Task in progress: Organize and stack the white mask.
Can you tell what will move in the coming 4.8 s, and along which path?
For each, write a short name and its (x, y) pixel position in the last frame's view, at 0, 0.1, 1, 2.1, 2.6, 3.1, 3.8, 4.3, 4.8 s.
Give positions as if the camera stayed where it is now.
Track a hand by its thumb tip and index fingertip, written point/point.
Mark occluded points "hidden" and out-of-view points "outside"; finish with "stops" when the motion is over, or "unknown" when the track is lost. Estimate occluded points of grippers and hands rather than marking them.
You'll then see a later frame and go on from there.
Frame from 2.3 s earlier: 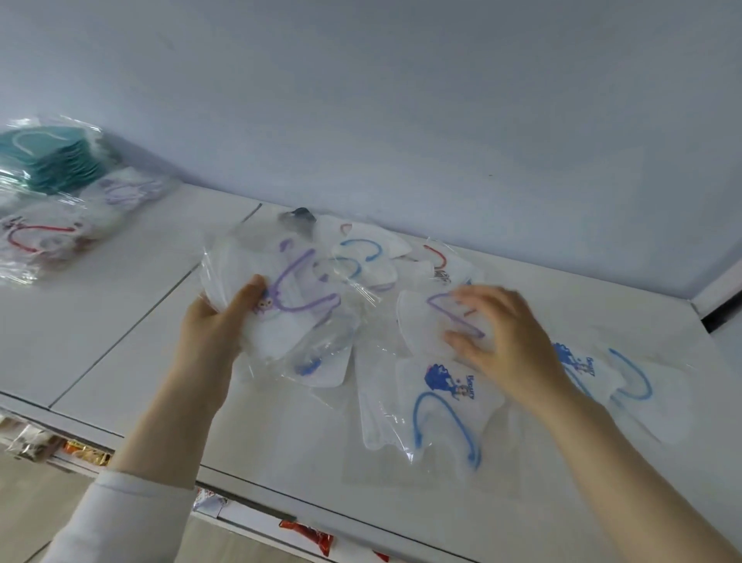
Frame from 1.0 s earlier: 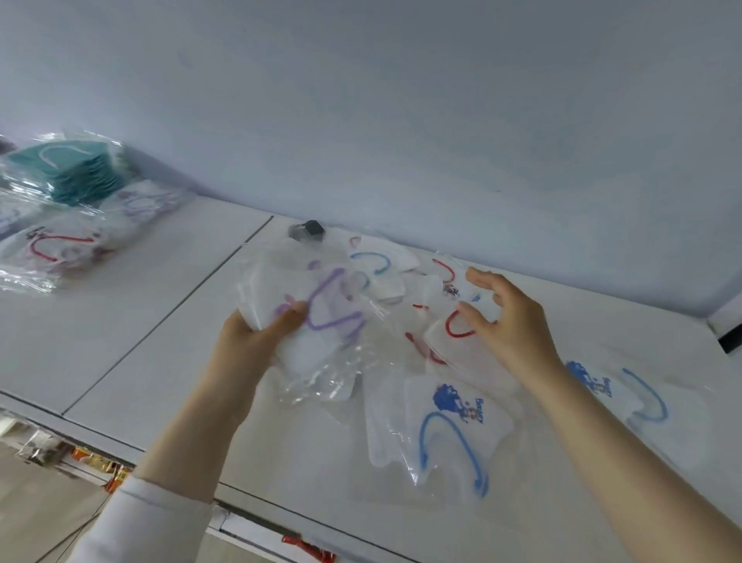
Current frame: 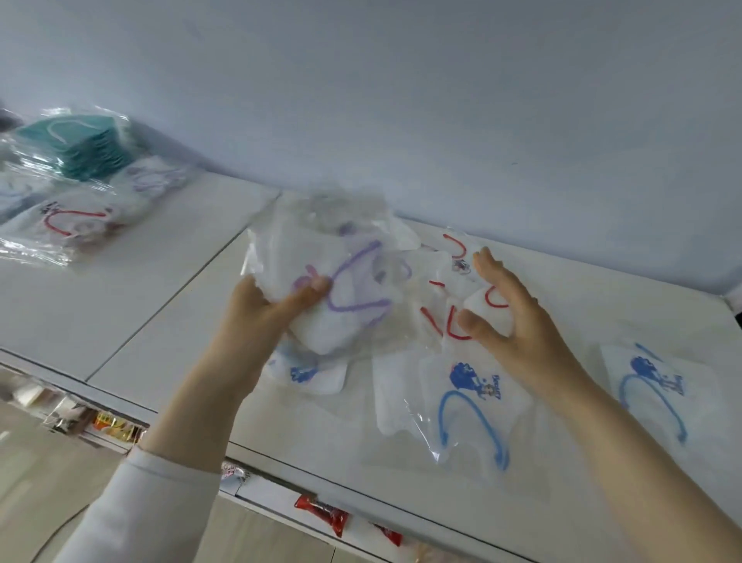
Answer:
stack of white masks with purple loops: (327, 279) (389, 315) (179, 468) outside outside outside (105, 133) (162, 175) (154, 168)
left hand: (336, 284)/(322, 270) (397, 328)/(381, 301) (126, 507)/(138, 452) outside outside outside (95, 108)/(103, 97) (139, 142)/(147, 141) (188, 156)/(208, 138)
right hand: (454, 303)/(471, 246) (424, 338)/(443, 270) (210, 524)/(227, 495) outside outside outside (109, 144)/(94, 143) (174, 177)/(180, 185) (219, 191)/(251, 176)

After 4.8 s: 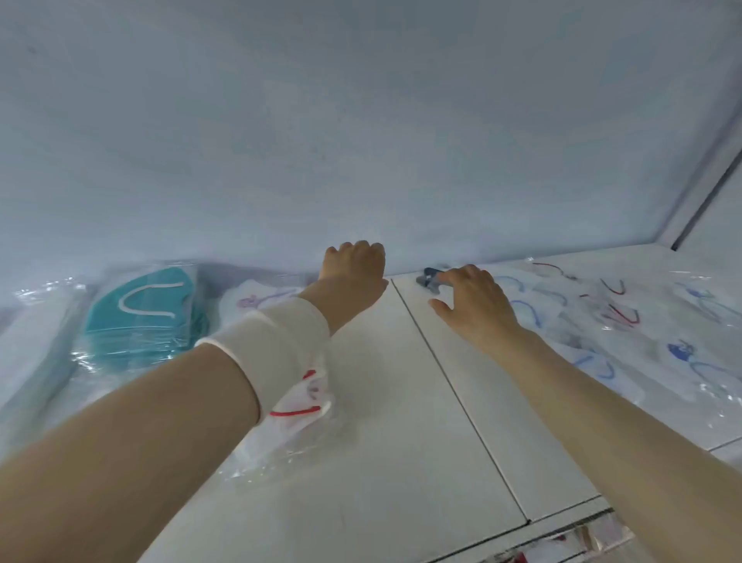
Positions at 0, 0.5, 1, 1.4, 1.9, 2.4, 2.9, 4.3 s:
white masks with blue loops and princess print: hidden (572, 371) (565, 312) (579, 364) (727, 399) (658, 377) outside (698, 294)
white mask with blue loops: hidden (633, 379) (633, 379) (654, 364) outside hidden hidden hidden
white mask with blue loops: (686, 364) (686, 364) (686, 364) (686, 364) (686, 364) (729, 330) outside hidden
white mask with blue loops: hidden (716, 304) (716, 304) (716, 304) (716, 304) (716, 304) (716, 304) outside
left hand: (382, 273)/(374, 250) (586, 392)/(528, 328) (567, 328)/(561, 309) (581, 387)/(579, 362) outside/(686, 366) (644, 368)/(651, 358) outside (691, 285)/(683, 277)
right hand: (430, 293)/(439, 269) (677, 370)/(672, 338) (644, 394)/(619, 337) (659, 373)/(641, 368) outside/(728, 377) outside outside outside

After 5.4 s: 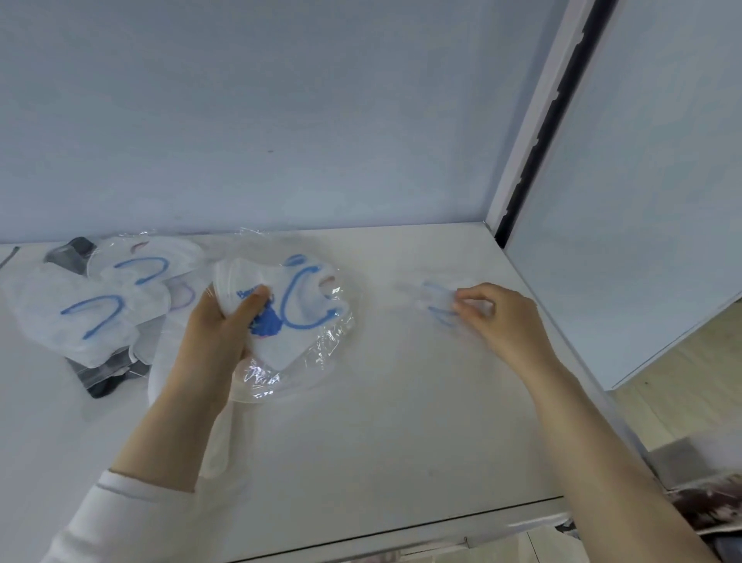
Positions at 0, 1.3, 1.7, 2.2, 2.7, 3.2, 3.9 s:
white masks with blue loops and princess print: (284, 311) (339, 366) (311, 411) outside outside outside outside
white mask with blue loops: (438, 302) (359, 370) hidden hidden hidden hidden hidden
white mask with blue loops: (87, 313) (87, 313) (87, 313) (84, 315) (78, 259) outside hidden
white mask with blue loops: (145, 265) (145, 265) (145, 265) (145, 265) (145, 265) (145, 265) (45, 243)
left hand: (264, 285)/(264, 282) (329, 353)/(315, 333) (309, 419)/(267, 357) outside outside outside outside
right hand: (455, 300)/(457, 293) (402, 348)/(389, 333) (339, 392)/(356, 358) (62, 353)/(99, 282) (93, 216)/(56, 225) (17, 303)/(31, 296) (76, 219)/(47, 226)

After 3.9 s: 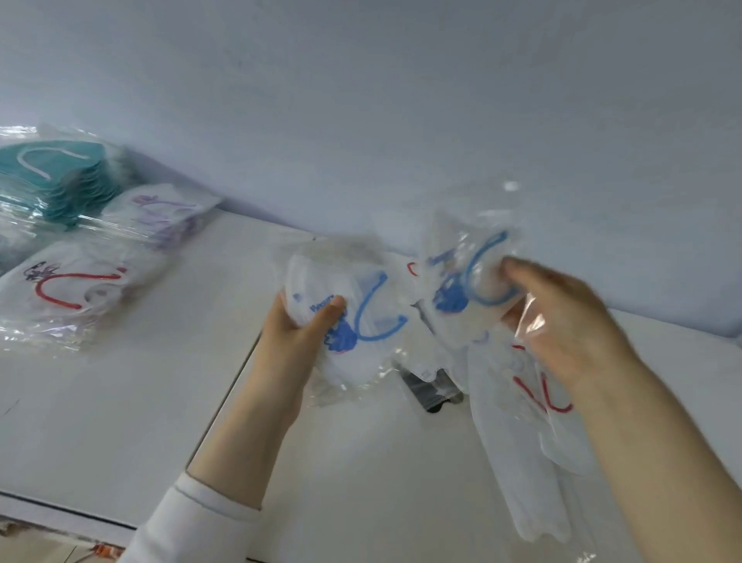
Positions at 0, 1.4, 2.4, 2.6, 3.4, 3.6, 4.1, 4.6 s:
white masks with blue loops and princess print: (348, 316) (458, 391) (498, 422) (495, 386) (515, 380) (551, 381) (601, 402) (490, 380)
white mask with blue loops: hidden hidden hidden hidden (715, 354) (683, 362) (730, 449) hidden
white mask with blue loops: hidden hidden hidden hidden (645, 397) (636, 394) (617, 388) (601, 382)
white mask with red loops: (519, 310) (519, 310) (565, 247) (623, 238) hidden hidden hidden hidden
white mask with red loops: hidden (597, 429) (696, 508) stops
left hand: (339, 298)/(332, 286) (490, 392)/(424, 353) (563, 446)/(437, 372) (514, 385)/(454, 349) (512, 363)/(493, 343) (554, 371)/(530, 348) (612, 383)/(592, 361) (492, 378)/(463, 355)
right hand: (496, 262)/(488, 266) (573, 465)/(534, 377) (590, 255)/(592, 270) (662, 238)/(663, 242) outside (734, 373)/(734, 365) (708, 382)/(736, 366) (598, 421)/(611, 360)

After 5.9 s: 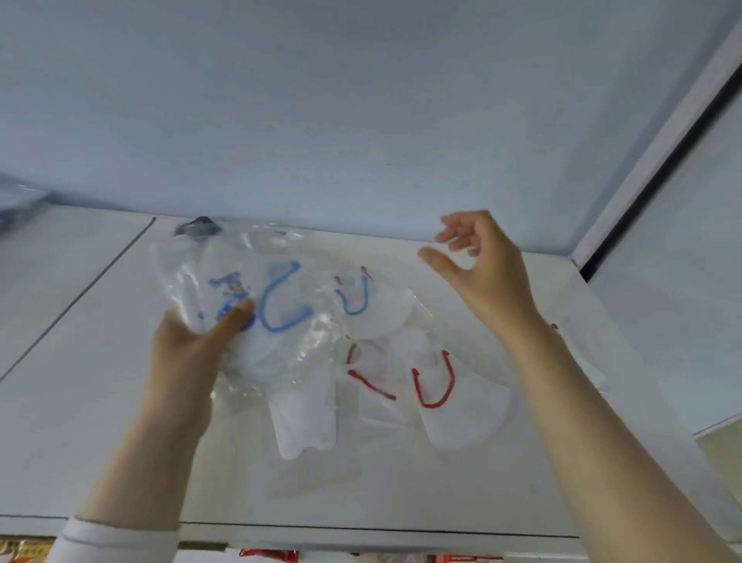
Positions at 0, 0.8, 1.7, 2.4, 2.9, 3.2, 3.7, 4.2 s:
white masks with blue loops and princess print: (255, 304) (260, 305) (140, 366) (118, 385) (21, 495) outside outside outside
white mask with blue loops: (369, 302) (411, 267) hidden hidden hidden hidden hidden hidden
left hand: (251, 303)/(245, 294) (254, 299)/(250, 286) (153, 390)/(100, 328) (120, 417)/(51, 356) outside outside unknown
right hand: (410, 247)/(438, 216) (419, 262)/(446, 273) (204, 366)/(194, 323) (146, 405)/(171, 339) (53, 520)/(79, 440) outside outside outside

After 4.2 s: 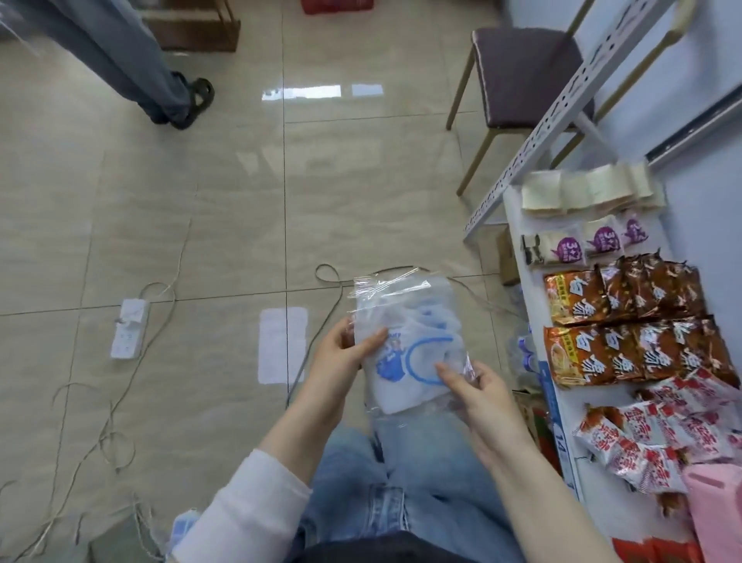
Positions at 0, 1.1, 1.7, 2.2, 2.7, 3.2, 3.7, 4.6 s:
white masks with blue loops and princess print: (412, 346) outside outside outside hidden hidden hidden hidden
left hand: (387, 334)/(384, 324) outside outside outside unknown
right hand: (433, 365)/(433, 361) outside outside outside unknown

